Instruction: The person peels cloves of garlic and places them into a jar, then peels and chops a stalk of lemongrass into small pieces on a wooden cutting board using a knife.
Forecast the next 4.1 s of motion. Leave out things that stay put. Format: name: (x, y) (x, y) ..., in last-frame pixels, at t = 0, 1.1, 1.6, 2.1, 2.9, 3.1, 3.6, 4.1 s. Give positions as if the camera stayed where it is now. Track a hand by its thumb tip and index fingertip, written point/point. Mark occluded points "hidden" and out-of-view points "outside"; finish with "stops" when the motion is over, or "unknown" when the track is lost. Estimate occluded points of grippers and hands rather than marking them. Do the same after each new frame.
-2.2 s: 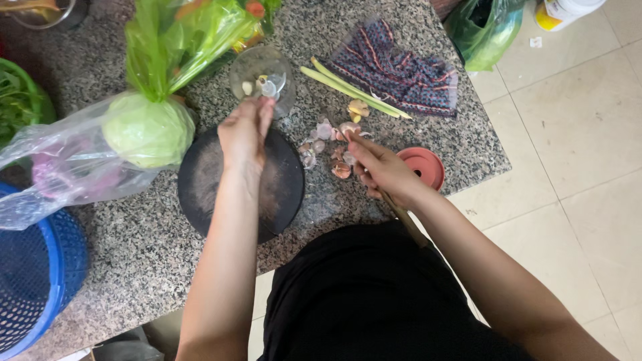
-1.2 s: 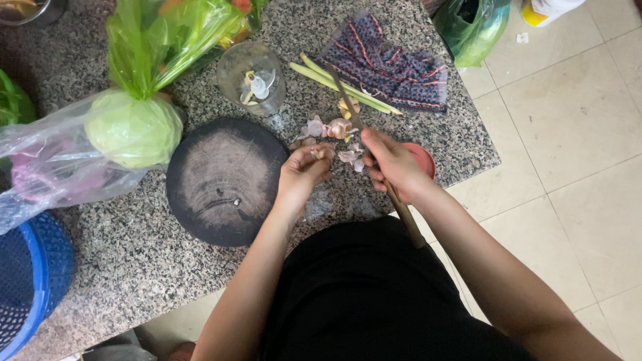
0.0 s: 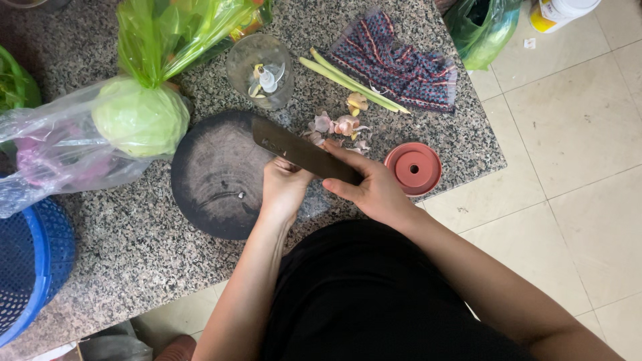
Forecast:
large knife with wooden handle: (339, 171) (348, 152) (347, 146) (371, 130) (338, 164) (347, 164) (347, 168) (341, 169)
garlic clove: hidden (320, 145) (319, 135) (308, 141) (313, 152) (314, 150) (306, 151) (312, 153)
left hand: (317, 160)/(319, 151) (316, 154)/(322, 138) (323, 150)/(307, 124) (308, 152)/(313, 133) (318, 162)/(309, 142) (315, 159)/(314, 141) (310, 157)/(306, 142) (315, 160)/(313, 145)
right hand: (327, 185)/(326, 148) (354, 136)/(339, 156) (355, 122)/(334, 149) (374, 105)/(359, 128) (334, 156)/(318, 144) (339, 143)/(328, 151) (336, 150)/(328, 132) (329, 161)/(313, 145)

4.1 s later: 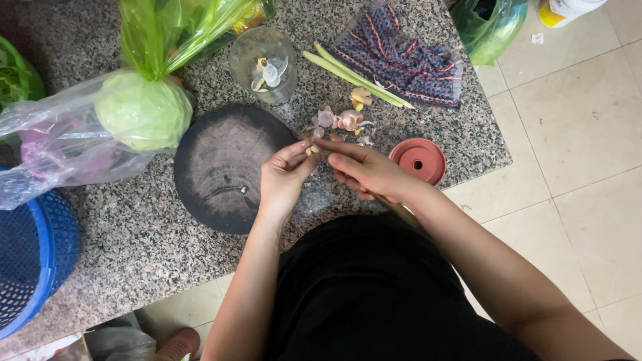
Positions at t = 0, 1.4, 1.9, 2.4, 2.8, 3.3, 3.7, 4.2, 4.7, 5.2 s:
large knife with wooden handle: (341, 165) (339, 164) (339, 159) (339, 154) (344, 156) (340, 158) (342, 157) (342, 156) (347, 153) (343, 157)
left hand: (315, 157)/(313, 141) (311, 153)/(311, 123) (316, 149)/(313, 124) (311, 161)/(310, 127) (308, 148)/(315, 137) (313, 151)/(311, 137) (315, 151)/(313, 135) (315, 149)/(316, 134) (307, 146)/(318, 137) (310, 142)/(321, 139)
right hand: (329, 157)/(313, 141) (331, 162)/(313, 146) (333, 154)/(316, 152) (337, 150)/(325, 140) (340, 141)/(333, 153) (334, 153)/(318, 136) (339, 144)/(319, 140) (332, 137)/(318, 146) (336, 128)/(338, 152) (329, 138)/(317, 146)

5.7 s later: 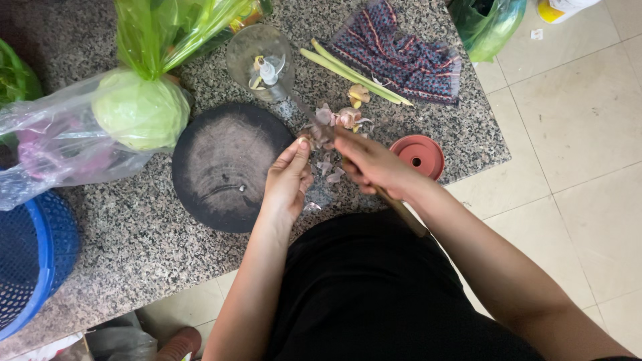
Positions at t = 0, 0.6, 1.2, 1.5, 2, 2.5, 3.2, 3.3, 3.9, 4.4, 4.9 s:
large knife with wooden handle: (350, 158) (339, 157) (356, 148) (348, 161) (340, 157) (343, 155) (344, 150) (349, 149) (334, 159) (332, 160) (339, 159)
right hand: (335, 142)/(326, 129) (331, 145)/(331, 163) (344, 132)/(336, 144) (335, 155)/(322, 132) (337, 150)/(319, 137) (338, 140)/(323, 145) (338, 139)/(323, 139) (340, 133)/(328, 146) (323, 163)/(315, 130) (320, 170)/(313, 129) (330, 154)/(312, 134)

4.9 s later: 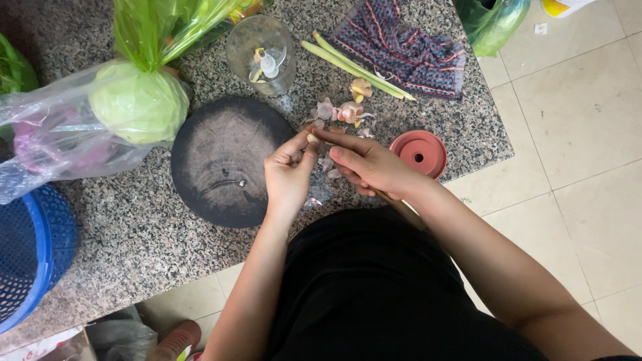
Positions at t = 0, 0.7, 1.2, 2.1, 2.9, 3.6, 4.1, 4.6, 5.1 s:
large knife with wooden handle: (341, 156) (355, 154) (331, 159) (338, 153) (339, 153) (340, 147) (345, 144) (360, 140) (343, 152)
garlic clove: (312, 137) (295, 135) (302, 142) (309, 135) (311, 134) (317, 134) (317, 137) (303, 142) (311, 139)
left hand: (315, 145)/(314, 128) (295, 138)/(291, 131) (306, 141)/(299, 134) (311, 141)/(305, 137) (311, 141)/(308, 127) (316, 140)/(317, 130) (306, 140)/(317, 136) (297, 142)/(310, 131) (305, 143)/(310, 134)
right hand: (331, 151)/(313, 131) (341, 133)/(327, 130) (321, 160)/(320, 125) (329, 143)/(317, 126) (327, 147)/(316, 125) (339, 139)/(319, 126) (344, 129)/(331, 144) (351, 122)/(358, 156) (334, 141)/(318, 131)

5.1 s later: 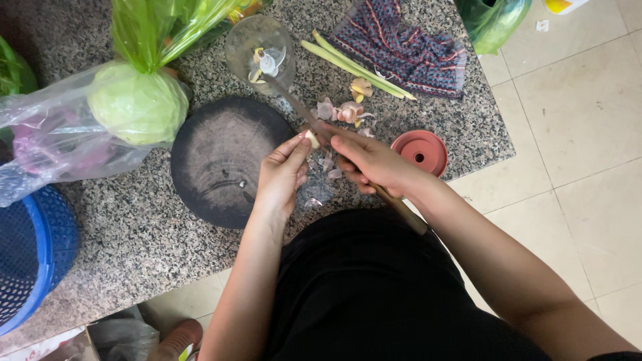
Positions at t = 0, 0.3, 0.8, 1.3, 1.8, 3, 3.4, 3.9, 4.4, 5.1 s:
right hand: (335, 141)/(319, 131) (337, 138)/(320, 137) (336, 142)/(319, 132) (332, 153)/(321, 129) (342, 134)/(328, 152) (338, 140)/(319, 132) (338, 137)/(317, 134) (336, 139)/(315, 134) (329, 149)/(316, 127) (327, 153)/(317, 124)

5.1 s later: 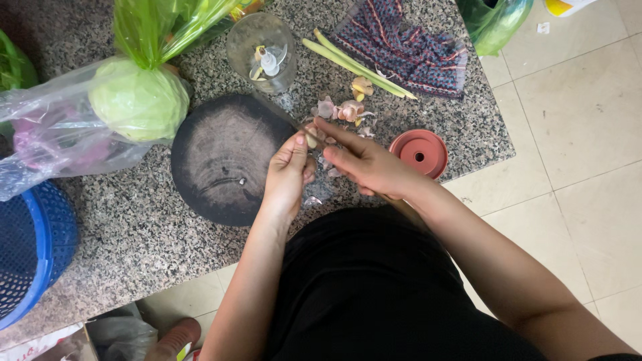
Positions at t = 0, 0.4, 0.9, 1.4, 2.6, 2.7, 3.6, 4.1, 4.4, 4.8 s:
large knife with wooden handle: (337, 155) (343, 157) (332, 156) (351, 148) (385, 161) (390, 164) (436, 145) (388, 148) (274, 160) (240, 186)
garlic clove: (310, 140) (312, 143) (311, 140) (312, 146) (265, 55) (265, 54) hidden hidden hidden hidden
straight lemongrass stalk: (351, 68) (351, 68) (351, 68) (351, 68) (351, 68) (351, 68) (341, 71) (244, 190) (203, 229) (197, 243)
left hand: (301, 134)/(320, 127) (298, 139)/(318, 141) (297, 136)/(315, 145) (298, 139)/(320, 137) (274, 57)/(284, 58) (319, 79)/(322, 71) (332, 52)/(335, 70) (270, 172)/(266, 159) (228, 205)/(227, 201) (224, 216)/(223, 212)
right hand: (328, 152)/(318, 123) (331, 146)/(313, 129) (326, 160)/(315, 128) (345, 135)/(330, 138) (366, 147)/(362, 136) (376, 141)/(368, 129) (427, 140)/(421, 118) (377, 151)/(381, 161) (282, 175)/(281, 169) (245, 196)/(241, 183)

